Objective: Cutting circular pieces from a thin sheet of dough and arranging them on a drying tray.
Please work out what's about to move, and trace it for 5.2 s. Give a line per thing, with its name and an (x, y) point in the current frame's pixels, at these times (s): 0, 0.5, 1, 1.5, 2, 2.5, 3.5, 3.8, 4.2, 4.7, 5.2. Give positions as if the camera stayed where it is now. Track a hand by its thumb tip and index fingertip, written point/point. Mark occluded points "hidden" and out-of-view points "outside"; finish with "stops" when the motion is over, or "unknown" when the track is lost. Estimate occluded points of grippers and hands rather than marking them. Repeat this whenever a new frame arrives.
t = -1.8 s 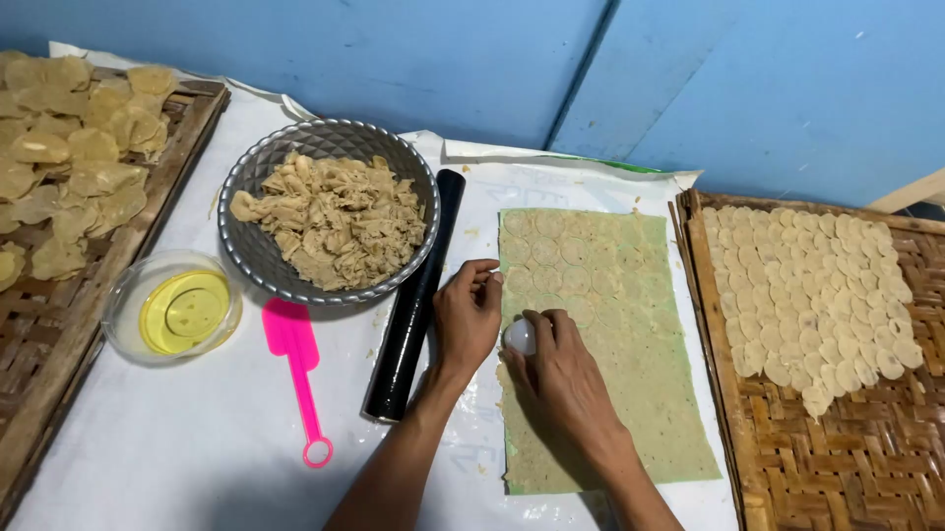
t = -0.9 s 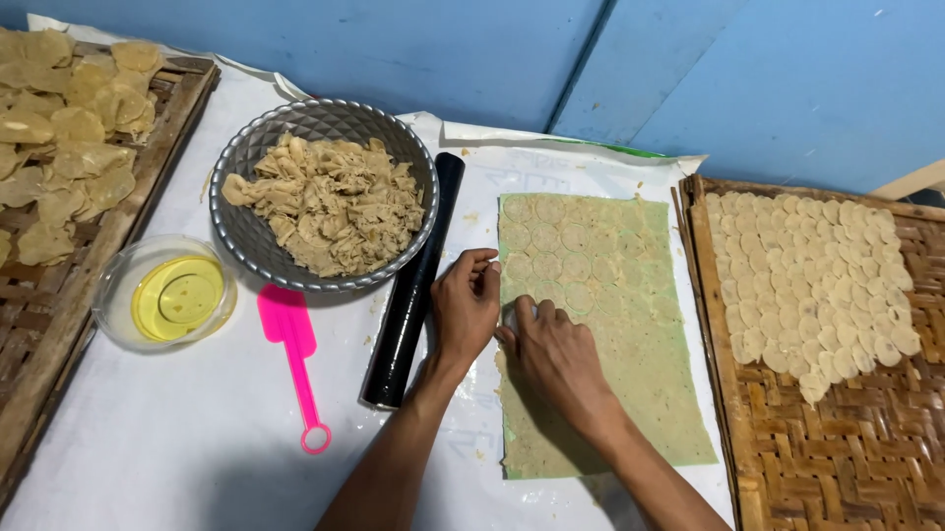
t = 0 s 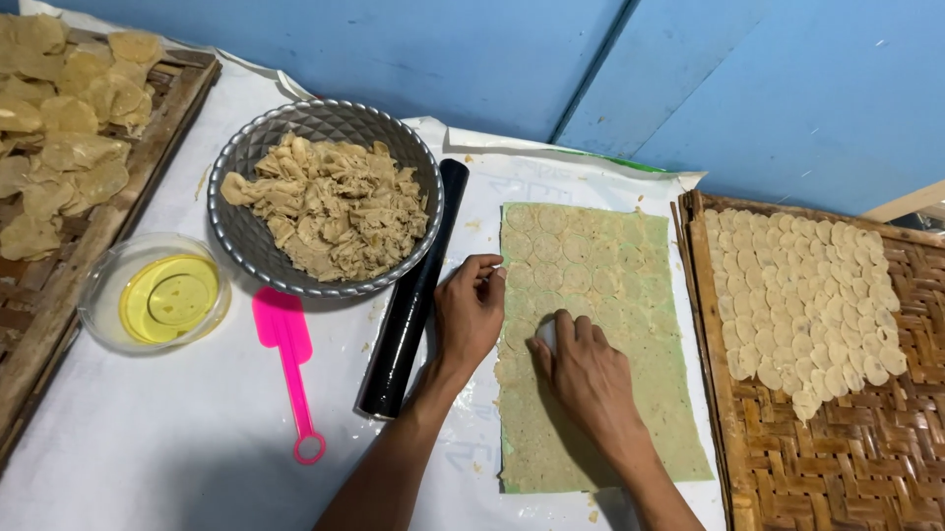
small white round cutter: (548, 330) (548, 332) (590, 343) (581, 335) (630, 351) (614, 340) (688, 302) (656, 283) (654, 297) (657, 305) (625, 301)
green sheet with rolled dough: (595, 344) (597, 346) (598, 351) (598, 343) (596, 349) (598, 346) (596, 346) (555, 354) (560, 352) (564, 356) (544, 386)
left hand: (500, 276)/(500, 266) (499, 275)/(502, 266) (502, 277)/(504, 270) (501, 276)/(504, 268) (505, 277)/(507, 269) (504, 276)/(507, 268) (511, 284)/(494, 254) (512, 302)/(453, 266) (502, 279)/(446, 277) (498, 269)/(485, 297) (429, 299)/(437, 332)
right hand: (534, 336)/(563, 323) (537, 340)/(555, 327) (584, 352)/(600, 331) (571, 343)/(591, 333) (618, 365)/(634, 341) (606, 340)/(622, 340) (678, 291)/(691, 319) (662, 271)/(667, 296) (659, 280)/(668, 310) (664, 286)/(672, 323) (633, 289)/(635, 309)

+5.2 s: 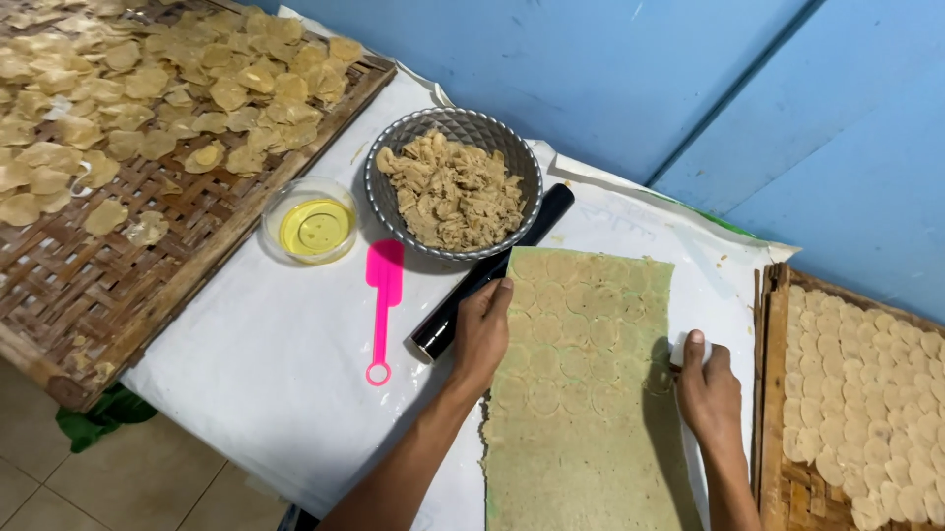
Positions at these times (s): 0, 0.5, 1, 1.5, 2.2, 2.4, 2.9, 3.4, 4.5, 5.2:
small white round cutter: (687, 350) (666, 330) (679, 365) (624, 368) (616, 359) (620, 360) (649, 370) (644, 364) (551, 390) (520, 375)
green sheet with rolled dough: (585, 391) (565, 371) (570, 351) (569, 352) (569, 353) (571, 353) (571, 355) (572, 353) (592, 331) (590, 339)
left hand: (506, 286)/(504, 316) (481, 257)/(508, 255) (486, 266)/(503, 242) (495, 271)/(509, 241) (499, 275)/(513, 245) (506, 266)/(507, 234) (501, 275)/(512, 243) (502, 274)/(513, 242) (532, 294)/(534, 241) (535, 300)/(537, 244)
right hand: (697, 336)/(695, 362) (674, 317)/(666, 341) (674, 356)/(689, 352) (602, 371)/(638, 354) (600, 360)/(620, 375) (603, 364)/(621, 367) (637, 372)/(658, 363) (628, 362)/(646, 372) (533, 402)/(564, 372) (505, 378)/(539, 378)

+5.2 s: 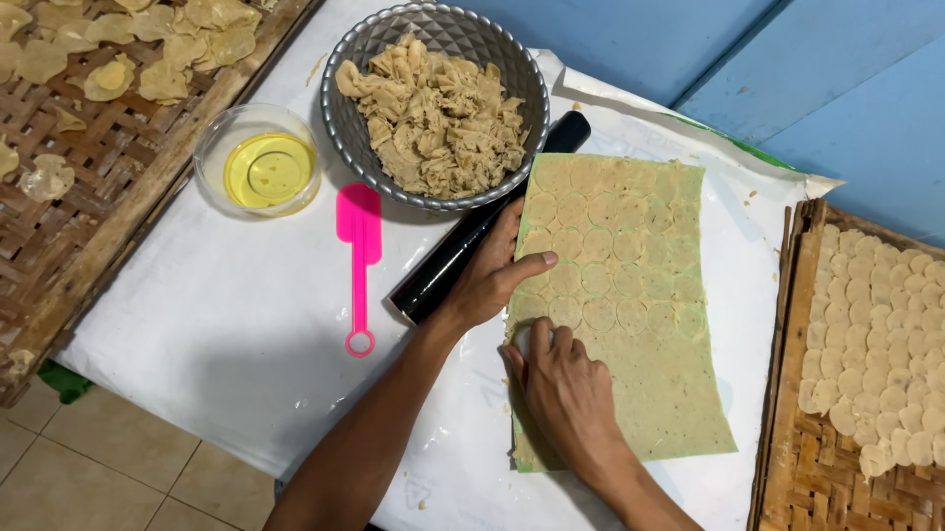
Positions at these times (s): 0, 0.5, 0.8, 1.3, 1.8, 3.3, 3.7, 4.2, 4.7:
small white round cutter: (524, 341) (584, 357) (566, 349) (563, 338) (612, 362) (658, 374) (644, 353) (647, 361) (686, 376)
green sheet with rolled dough: (611, 310) (618, 314) (613, 313) (615, 312) (619, 319) (628, 318) (627, 315) (626, 325) (625, 325)
left hand: (546, 263)/(549, 191) (546, 260)/(550, 201) (543, 262)/(543, 202) (543, 260)/(546, 202) (547, 264)/(551, 207) (546, 235)/(563, 226) (545, 235)/(564, 226) (544, 234)/(561, 216) (546, 241)/(566, 232)
right hand: (508, 345)/(546, 344) (570, 366)/(598, 344) (546, 356)/(579, 338) (544, 337)/(579, 346) (594, 367)/(626, 347) (638, 383)/(680, 359) (630, 352)/(661, 357) (636, 363)/(651, 356) (672, 381)/(698, 363)

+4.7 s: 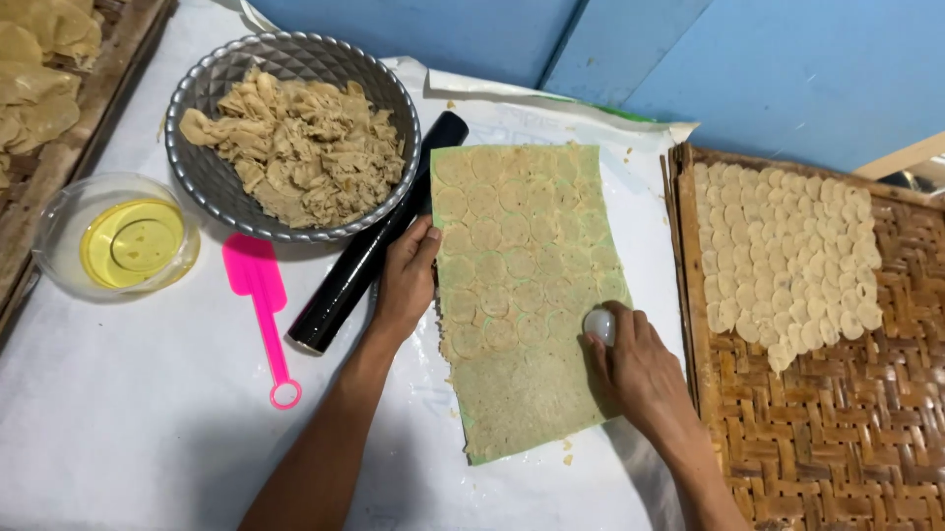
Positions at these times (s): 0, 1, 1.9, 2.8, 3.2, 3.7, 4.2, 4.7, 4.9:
small white round cutter: (600, 326) (640, 324) (626, 375) (481, 356) (468, 351) (517, 348) (502, 344) (555, 380) (570, 373)
green sheet with rolled dough: (532, 295) (532, 294) (532, 300) (522, 267) (524, 267) (524, 272) (524, 270) (534, 276) (532, 275)
left hand: (437, 236)/(456, 222) (438, 234)/(456, 222) (439, 238)/(450, 242) (431, 227)/(448, 207) stops
right hand: (588, 334)/(607, 312) (630, 325)/(656, 304) (625, 378)/(641, 363) (466, 371)/(494, 336) (451, 362)/(486, 339) (505, 359)/(531, 327) (484, 351)/(514, 335) (548, 379)/(568, 364) (557, 380)/(583, 356)

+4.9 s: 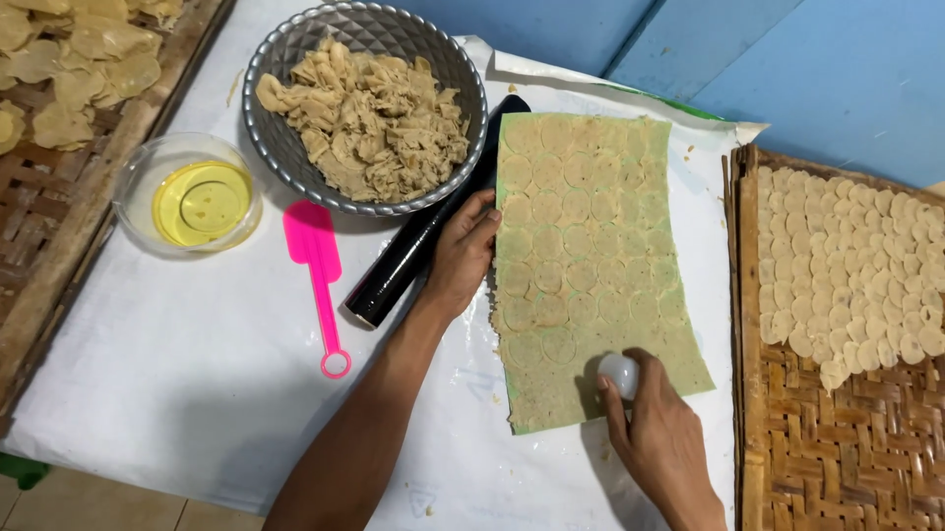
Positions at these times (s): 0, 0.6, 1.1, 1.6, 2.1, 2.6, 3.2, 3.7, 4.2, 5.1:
small white round cutter: (619, 375) (585, 338) (650, 344) (629, 337) (675, 349) (663, 341) (695, 349) (686, 346) (633, 406) (527, 350)
green sheet with rolled dough: (589, 270) (585, 266) (590, 274) (593, 273) (588, 278) (591, 277) (585, 277) (585, 279) (595, 258) (584, 233)
right hand: (605, 380)/(633, 359) (569, 339)/(599, 327) (641, 348)/(666, 333) (614, 335)/(641, 344) (667, 350)/(692, 340) (649, 340)/(677, 350) (689, 353)/(707, 340) (672, 350)/(698, 347) (640, 403)/(628, 403) (513, 362)/(544, 332)

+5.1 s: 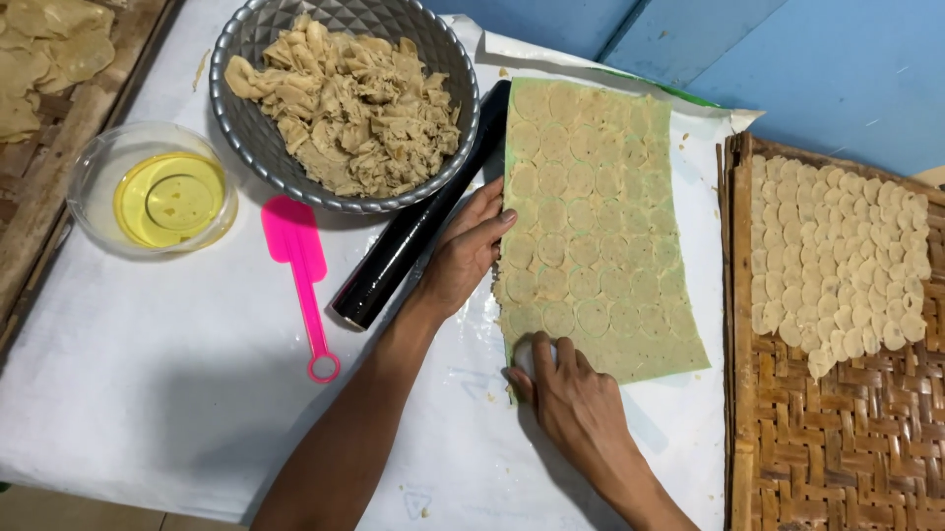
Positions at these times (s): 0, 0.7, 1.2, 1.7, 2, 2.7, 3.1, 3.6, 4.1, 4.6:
small white round cutter: (526, 355) (566, 358) (565, 352) (603, 356) (598, 356) (666, 388) (654, 375) (639, 366) (695, 391) (667, 374)
green sheet with rolled dough: (594, 236) (597, 243) (600, 247) (599, 247) (599, 248) (603, 260) stops
left hand: (507, 219)/(522, 178) (507, 221)/(522, 185) (506, 223)/(524, 182) (507, 221)/(524, 183) (508, 222)/(524, 185) (509, 212)/(522, 196) (511, 217)/(518, 205) (509, 218)/(516, 205) (509, 218)/(512, 204) (503, 220)/(505, 206)
right hand: (511, 368)/(544, 337) (551, 368)/(580, 337) (551, 359)/(586, 337) (592, 363)/(617, 338) (587, 363)/(611, 339) (663, 389)/(678, 378) (639, 382)/(668, 358) (626, 373)/(653, 354) (688, 391)/(710, 379) (658, 378)/(679, 358)

